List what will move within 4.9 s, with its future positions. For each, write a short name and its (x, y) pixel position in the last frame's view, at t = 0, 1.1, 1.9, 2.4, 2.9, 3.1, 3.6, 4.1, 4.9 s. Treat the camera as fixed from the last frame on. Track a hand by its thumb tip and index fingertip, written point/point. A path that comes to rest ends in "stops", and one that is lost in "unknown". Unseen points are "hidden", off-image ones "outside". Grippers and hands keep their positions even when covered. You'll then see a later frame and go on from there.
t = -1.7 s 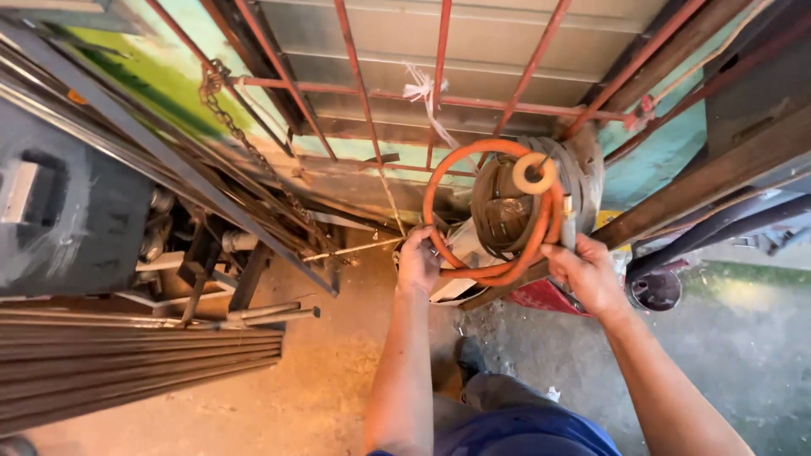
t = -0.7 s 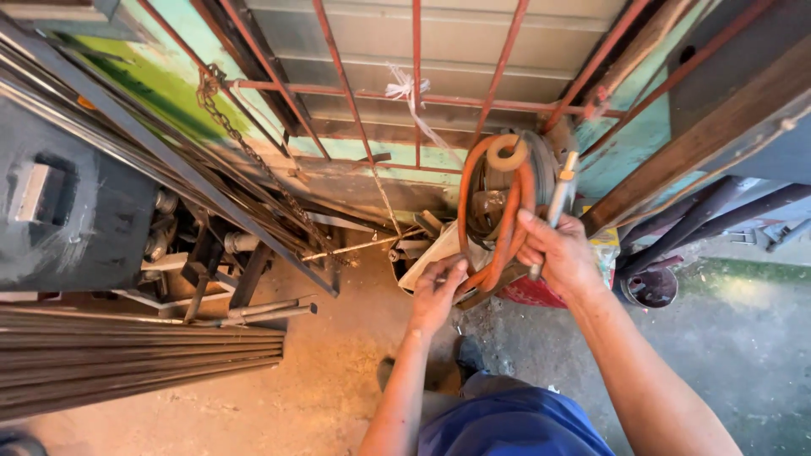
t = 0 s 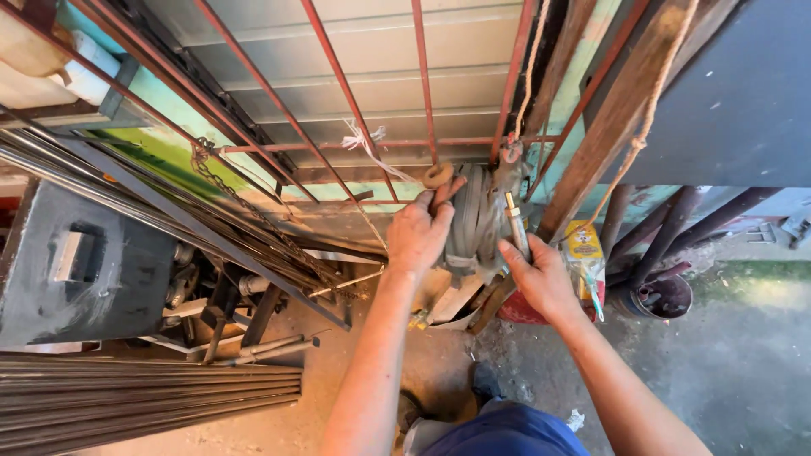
coiled orange rubber hose: (444, 196) (377, 220) outside outside outside outside outside outside outside
silver metal tube: (520, 241) (438, 189) (117, 361) outside outside (107, 452) outside outside (180, 449)
brass hose barb fitting: (511, 205) (437, 148) (39, 395) outside outside outside outside outside outside
left hand: (449, 205)/(438, 199) (386, 281)/(374, 269) outside outside outside outside outside outside outside
right hand: (503, 247)/(503, 252) (410, 200)/(410, 202) (131, 378)/(98, 358) outside (142, 444)/(68, 436) (145, 439)/(93, 427) outside outside (225, 418)/outside

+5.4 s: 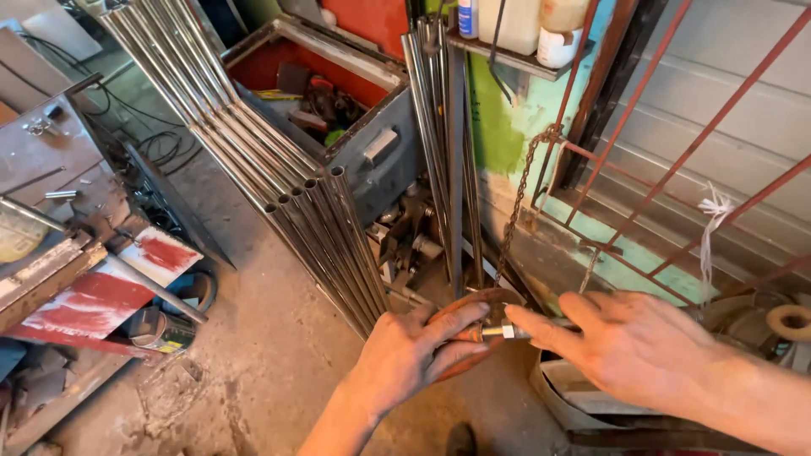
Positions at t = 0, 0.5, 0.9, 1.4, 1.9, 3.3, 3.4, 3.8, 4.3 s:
coiled orange rubber hose: (475, 332) (480, 331) (507, 329) (487, 304) (451, 390) (677, 266) (674, 271) hidden hidden
silver metal tube: (530, 332) (542, 290) (517, 182) (611, 202) hidden hidden hidden (364, 274) (219, 210)
brass hose barb fitting: (501, 332) (501, 298) (453, 267) (512, 293) (689, 390) (603, 349) (601, 348) hidden hidden
left hand: (481, 351)/(480, 304) (486, 326)/(482, 277) (433, 299)/(430, 279) (463, 331)/(479, 300) (473, 400)/(470, 357) (597, 301)/(575, 308) (581, 308)/(556, 316) (327, 257)/(336, 277) (196, 207)/(204, 206)
right hand: (596, 347)/(520, 303) (543, 316)/(508, 257) (576, 229)/(647, 108) (555, 309)/(501, 273) (688, 395)/(677, 364) (547, 369)/(545, 361) (536, 356)/(532, 346) (362, 278)/(369, 277) (224, 212)/(232, 217)

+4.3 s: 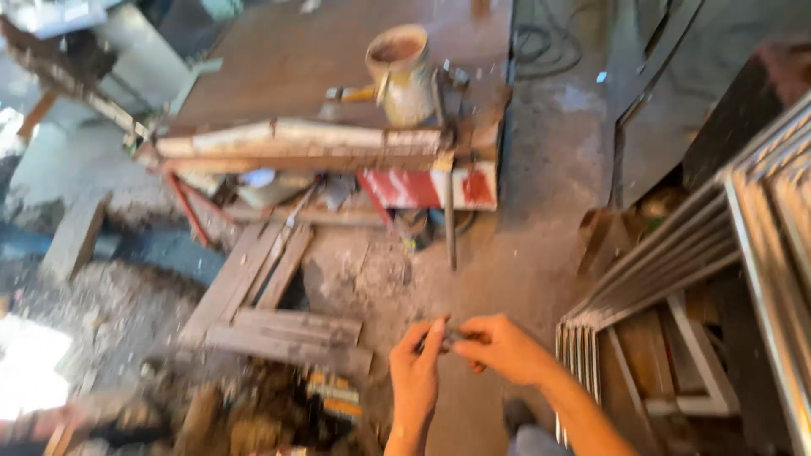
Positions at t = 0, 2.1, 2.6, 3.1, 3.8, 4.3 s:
silver metal tube: (459, 339) outside outside outside outside outside
left hand: (439, 326)/(448, 319) outside outside outside outside outside

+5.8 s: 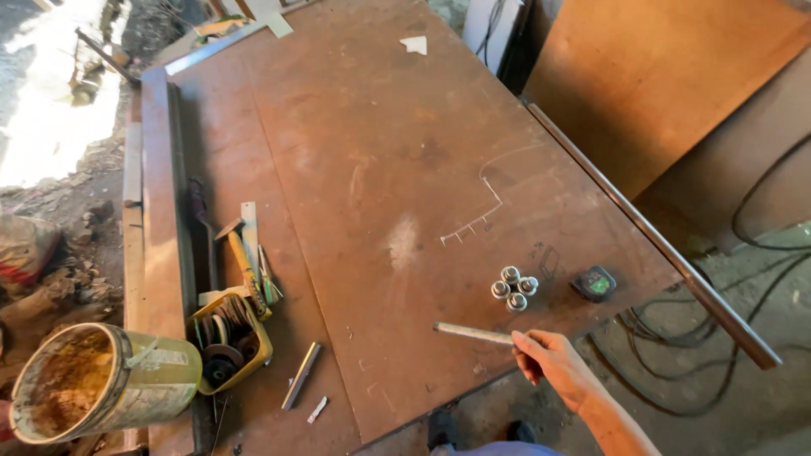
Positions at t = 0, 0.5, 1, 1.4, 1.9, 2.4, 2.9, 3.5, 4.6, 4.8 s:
silver metal tube: (479, 334) (471, 319) (461, 317) (459, 318) (450, 312) (449, 312) (454, 316) (450, 316) (441, 311) (440, 319)
brass hose barb fitting: hidden hidden (519, 332) (519, 334) (509, 324) (507, 324) (512, 330) (505, 330) (495, 330) (495, 331)
left hand: outside (471, 321)/(476, 315) (455, 315)/(460, 316) (454, 316)/(461, 313) (444, 312)/(450, 309) (443, 311)/(449, 307) (448, 315)/(454, 312) (444, 313)/(449, 315) (460, 324)/(459, 312) (460, 326)/(455, 314)
right hand: (519, 334)/(519, 357) (528, 329)/(521, 351) (509, 344)/(510, 322) (508, 345)/(512, 328) (512, 343)/(515, 324) (516, 337)/(514, 324) (500, 343)/(510, 305) (510, 344)/(516, 321) (503, 325)/(502, 355) (502, 331)/(499, 351)

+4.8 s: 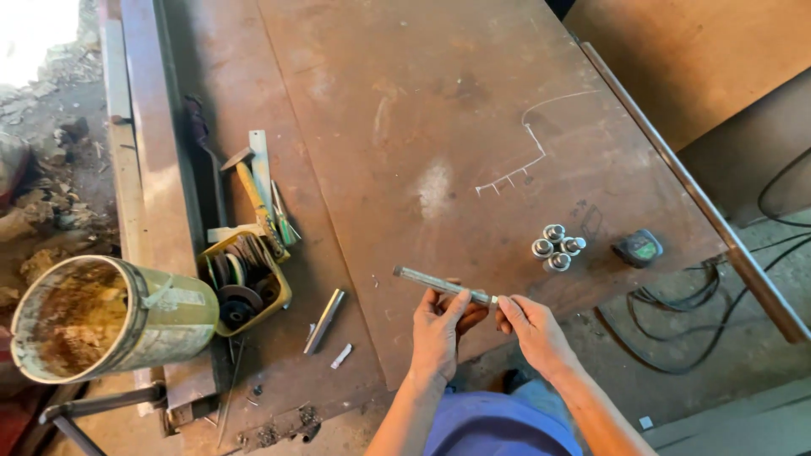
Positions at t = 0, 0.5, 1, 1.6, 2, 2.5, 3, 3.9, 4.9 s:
silver metal tube: (441, 285) (449, 279) (457, 275) (450, 284) (449, 282) (446, 282) (445, 279) (432, 279) (387, 317)
brass hose barb fitting: (495, 300) (497, 295) (498, 300) (505, 306) (502, 304) (497, 304) (506, 305) (526, 306) (540, 314)
left hand: (463, 294)/(456, 281) (466, 286)/(465, 279) (472, 288)/(470, 283) (473, 296)/(469, 284) (473, 295)/(470, 283) (468, 291)/(465, 283) (467, 291)/(465, 283) (446, 284)/(445, 282) (535, 328)/(528, 312)
right hand: (503, 301)/(497, 320) (507, 298)/(501, 313) (503, 292)/(493, 315) (512, 303)/(500, 313) (510, 306)/(501, 307) (504, 305)/(495, 309) (499, 308)/(493, 306) (527, 319)/(537, 298) (538, 326)/(536, 303)

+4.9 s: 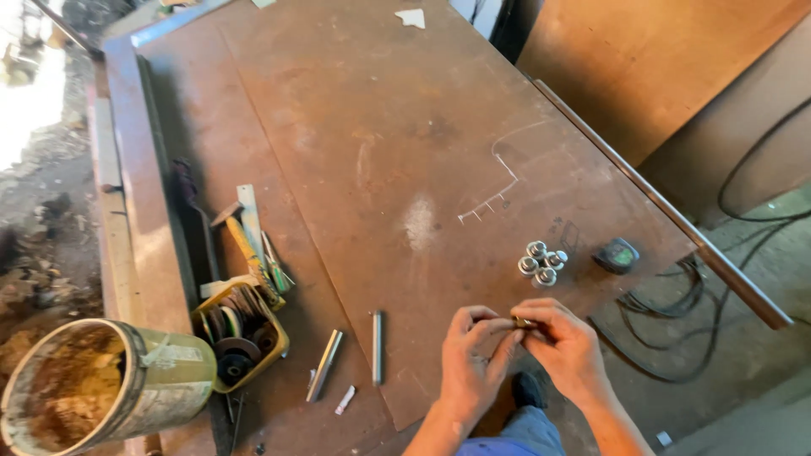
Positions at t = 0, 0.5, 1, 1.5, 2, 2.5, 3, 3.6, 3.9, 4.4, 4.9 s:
brass hose barb fitting: (523, 323) (501, 323) (496, 319) (495, 322) (487, 321) (489, 324) (490, 324) (491, 326) (491, 326) (489, 325) (506, 323)
left hand: (518, 336)/(510, 322) (489, 334)/(493, 327) (486, 329)/(491, 320) (481, 323)/(491, 322) (474, 327)/(477, 320) (470, 324)/(476, 321) (472, 326)/(478, 322) (473, 329)/(479, 325) (473, 329)/(479, 324) (480, 332)/(484, 328) (493, 334)/(497, 329)
right hand: (525, 335)/(520, 313) (520, 335)/(520, 323) (509, 334)/(510, 316) (498, 329)/(501, 316) (493, 331)/(496, 318) (495, 333)/(497, 319) (499, 333)/(500, 319) (499, 335)/(502, 326) (499, 335)/(501, 325) (498, 336)/(500, 326) (518, 339)/(521, 324)

